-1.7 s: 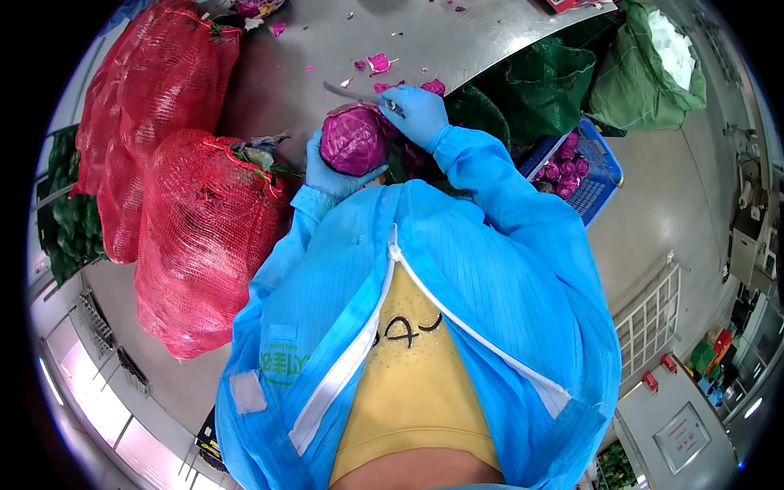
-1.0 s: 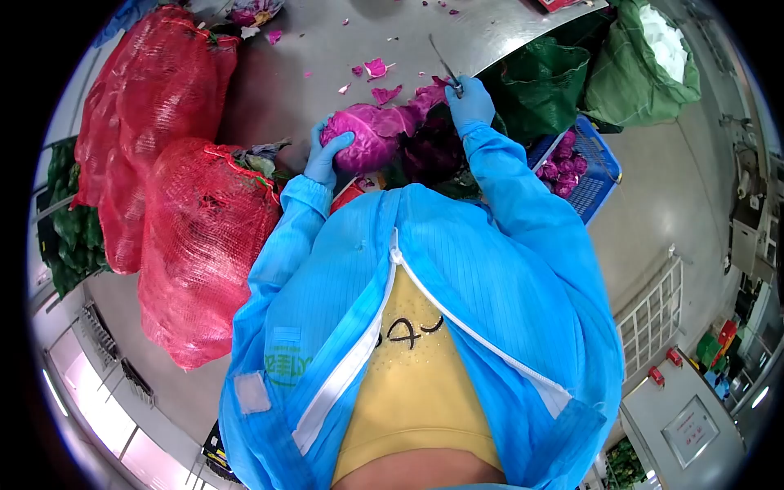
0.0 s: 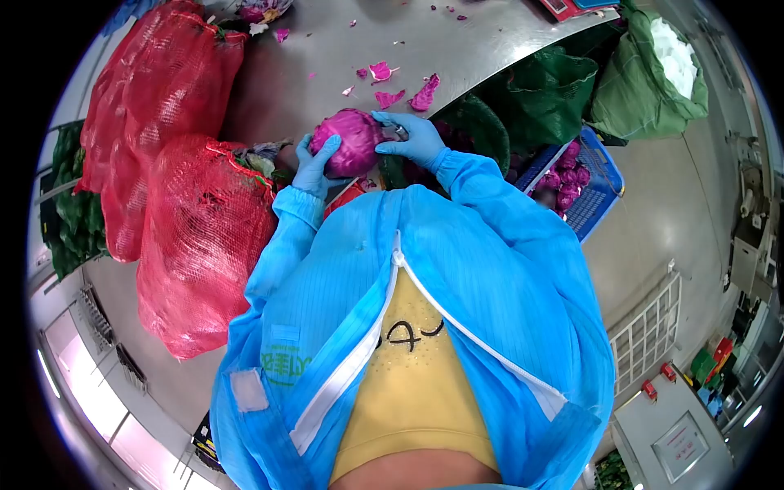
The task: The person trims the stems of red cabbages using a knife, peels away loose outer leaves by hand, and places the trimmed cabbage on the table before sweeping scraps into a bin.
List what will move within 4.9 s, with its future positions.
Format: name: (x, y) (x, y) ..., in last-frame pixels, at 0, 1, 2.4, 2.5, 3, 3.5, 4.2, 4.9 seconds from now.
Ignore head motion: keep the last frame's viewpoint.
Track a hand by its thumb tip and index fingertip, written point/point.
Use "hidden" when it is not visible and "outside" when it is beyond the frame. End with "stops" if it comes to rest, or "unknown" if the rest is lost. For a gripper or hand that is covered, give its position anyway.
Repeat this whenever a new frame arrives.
curved knife: (387, 127) (399, 86) (379, 133) (372, 133) (351, 135) (355, 128) (369, 97) (400, 92)
left hand: (344, 138)/(316, 134) (296, 146)/(342, 139) (371, 175)/(315, 132) (371, 173)/(315, 131) (370, 171)/(315, 131) (373, 165)/(315, 127) (382, 166)/(321, 128) (377, 181)/(324, 137)
right hand: (378, 148)/(378, 115) (383, 95)/(392, 83) (382, 146)/(385, 116) (377, 145)/(379, 116) (372, 145)/(367, 120) (367, 134)/(367, 112) (381, 111)/(386, 114) (390, 113)/(410, 104)

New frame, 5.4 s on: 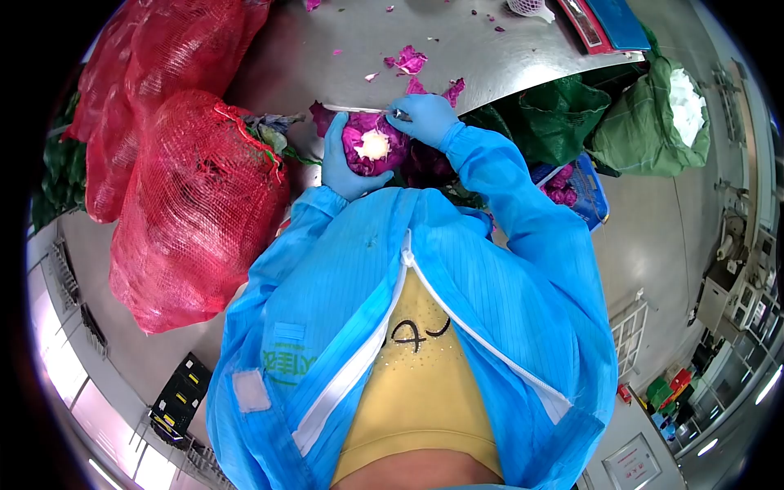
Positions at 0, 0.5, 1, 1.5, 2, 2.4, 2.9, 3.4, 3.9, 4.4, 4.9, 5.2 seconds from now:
red cabbage: (375, 143) (367, 147) (365, 151) (363, 152) (353, 145) (354, 144) (353, 143) (355, 135) (356, 133) (357, 126) stops
curved knife: (370, 110) (420, 89) (383, 97) (420, 102) (397, 124) (408, 89) (394, 100) (421, 143) (385, 98) (364, 134) (384, 107) (364, 143)
left hand: (388, 172)/(344, 115) (379, 179)/(337, 121) (374, 188)/(336, 127) (373, 187)/(333, 128) (364, 176)/(320, 122) (365, 175)/(322, 121) (365, 172)/(322, 121) (371, 157)/(321, 119) (373, 154)/(321, 116) (370, 142)/(324, 109) (369, 139)/(325, 106) (368, 133)/(329, 102)
right hand: (387, 122)/(393, 113) (414, 107)/(423, 100) (382, 124)/(387, 127) (403, 122)/(410, 118) (383, 145)/(379, 117) (391, 127)/(389, 117) (385, 135)/(385, 121) (409, 150)/(418, 143) (380, 136)/(385, 115) (388, 126)/(373, 110) (380, 117)/(379, 103) (393, 120)/(380, 108)

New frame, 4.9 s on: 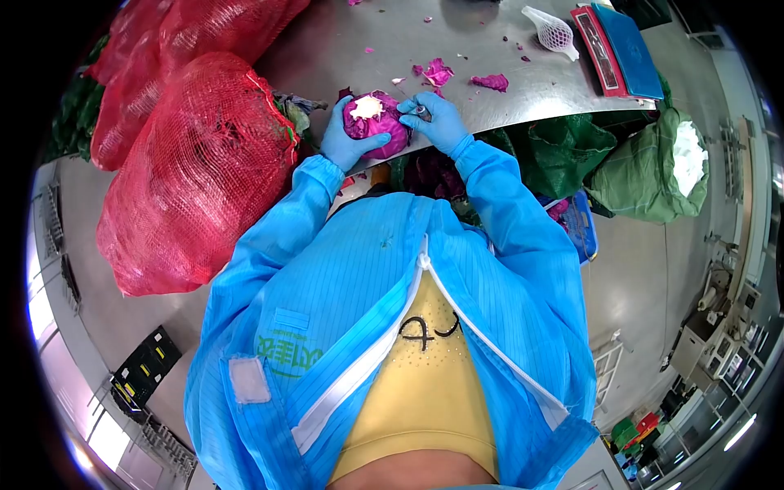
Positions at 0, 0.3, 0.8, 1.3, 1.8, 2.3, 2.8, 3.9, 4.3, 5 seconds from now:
red cabbage: (376, 124) (374, 120) (372, 115) (380, 121) (381, 122) (345, 122) (365, 129) (363, 142) (389, 145) (382, 120)
curved knife: (407, 111) (381, 142) (462, 111) (405, 92) (430, 72) (407, 94) (405, 106) (454, 92) (481, 116) (459, 100)
left hand: (386, 139)/(349, 99) (385, 133)/(353, 97) (375, 115)/(350, 96) (398, 137)/(352, 97) (390, 138)/(344, 95) (340, 120)/(318, 118) (334, 110)/(363, 118) (351, 125)/(356, 127) (367, 120)/(380, 125) (351, 103)/(386, 105)
right hand: (401, 120)/(402, 107) (413, 125)/(403, 111) (442, 117)/(450, 108) (397, 113)/(409, 107) (415, 93)/(418, 81) (391, 109)/(385, 104) (388, 130)/(403, 102) (436, 112)/(437, 109) (470, 124)/(476, 123) (438, 117)/(436, 109)

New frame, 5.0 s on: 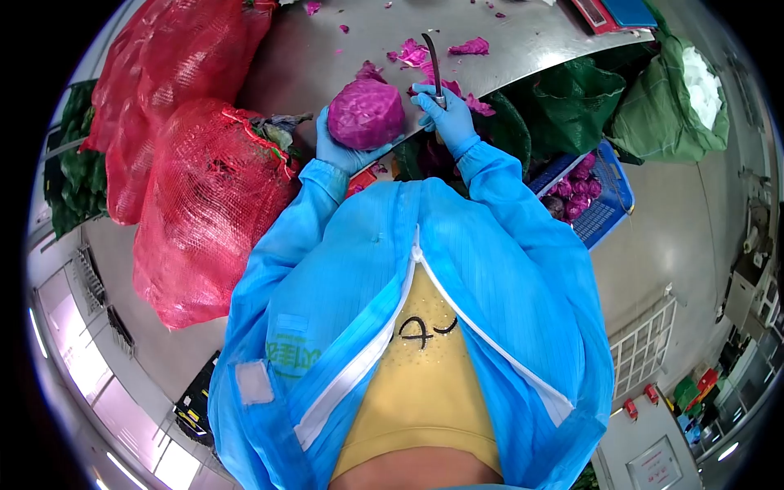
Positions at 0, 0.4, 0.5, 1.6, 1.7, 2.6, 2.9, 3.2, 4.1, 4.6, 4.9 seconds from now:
red cabbage: (366, 115) (353, 117) (352, 119) (410, 113) (408, 116) (420, 108) (424, 107) (429, 103) (435, 99) (442, 102) (431, 106)
curved knife: (436, 73) (408, 76) (404, 79) (461, 73) (460, 73) (432, 100) (436, 97) (442, 93) (452, 89) (475, 78) (462, 72)
left hand: (329, 107)/(367, 99) (318, 112)/(344, 104) (337, 114)/(335, 107) (403, 146)/(398, 74) (395, 147)/(404, 75) (435, 141)/(393, 84) (440, 138)/(391, 85) (444, 136)/(395, 82) (451, 130)/(401, 76) (455, 132)/(406, 74) (442, 136)/(395, 79)
right hand: (419, 97)/(417, 89) (395, 103)/(392, 92) (392, 108)/(389, 96) (440, 95)/(439, 91) (440, 94)/(440, 88) (441, 126)/(454, 98) (442, 120)/(454, 91) (447, 114)/(458, 88) (455, 99)/(461, 82) (472, 90)/(470, 86) (447, 101)/(457, 86)

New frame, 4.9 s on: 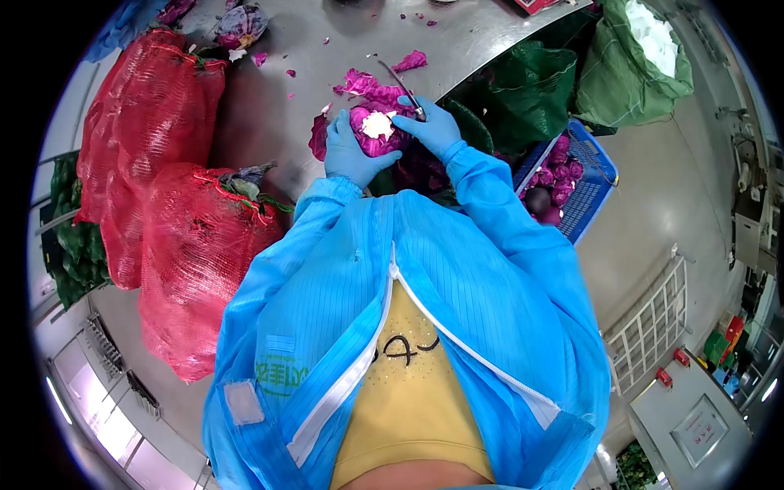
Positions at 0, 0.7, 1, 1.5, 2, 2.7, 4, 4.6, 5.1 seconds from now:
red cabbage: (380, 129) (382, 125) (374, 129) (365, 135) (372, 138) (370, 138) (372, 137) (367, 137) (362, 136)
curved knife: (403, 88) (386, 88) (416, 87) (424, 119) (394, 101) (398, 113) (435, 109) (393, 100) (416, 108)
left hand: (397, 155)/(341, 111) (396, 150)/(346, 104) (391, 152)/(338, 112) (382, 160)/(330, 121) (387, 167)/(338, 120) (389, 166)/(333, 125) (390, 163)/(334, 124) (386, 165)/(332, 126) (381, 156)/(327, 126)
right hand: (394, 120)/(403, 103) (393, 114)/(402, 107) (405, 114)/(410, 114) (410, 126)/(421, 111) (391, 123)/(396, 120) (401, 113)/(406, 111) (419, 120)/(423, 117) (389, 138)/(397, 131) (395, 149)/(407, 140)

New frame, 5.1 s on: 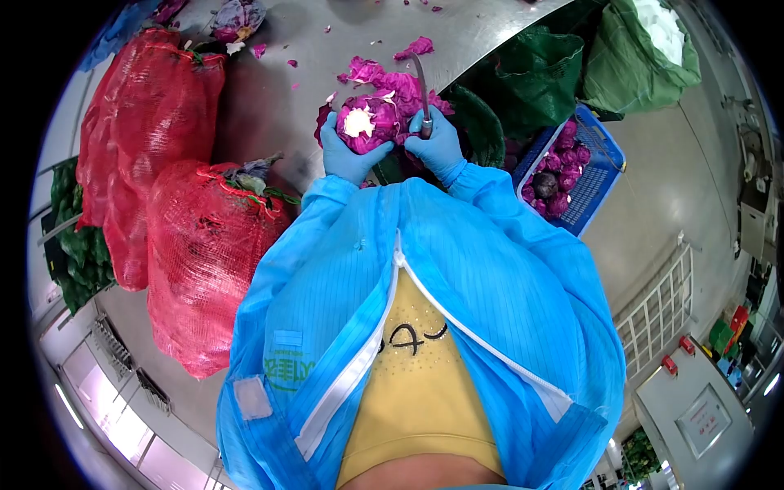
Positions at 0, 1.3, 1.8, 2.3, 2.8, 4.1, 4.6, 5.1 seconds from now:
red cabbage: (369, 125) (376, 128) (372, 134) (360, 131) (358, 128) (353, 117) (353, 114) (345, 114)
curved knife: (424, 96) (384, 88) (404, 92) (459, 110) (450, 110) (361, 132) (403, 120) (375, 94)
left hand: (390, 145)/(333, 116) (394, 156)/(339, 115) (393, 160)/(338, 121) (383, 150)/(326, 129) (375, 135)/(323, 126) (357, 104)/(325, 113) (352, 96)/(324, 105) (336, 97)/(321, 111)
right hand: (404, 138)/(416, 129) (398, 105)/(402, 101) (405, 106)/(415, 99) (434, 137)/(450, 133) (425, 135)/(448, 109) (388, 118)/(374, 106) (393, 123)/(398, 113) (361, 108)/(374, 75)

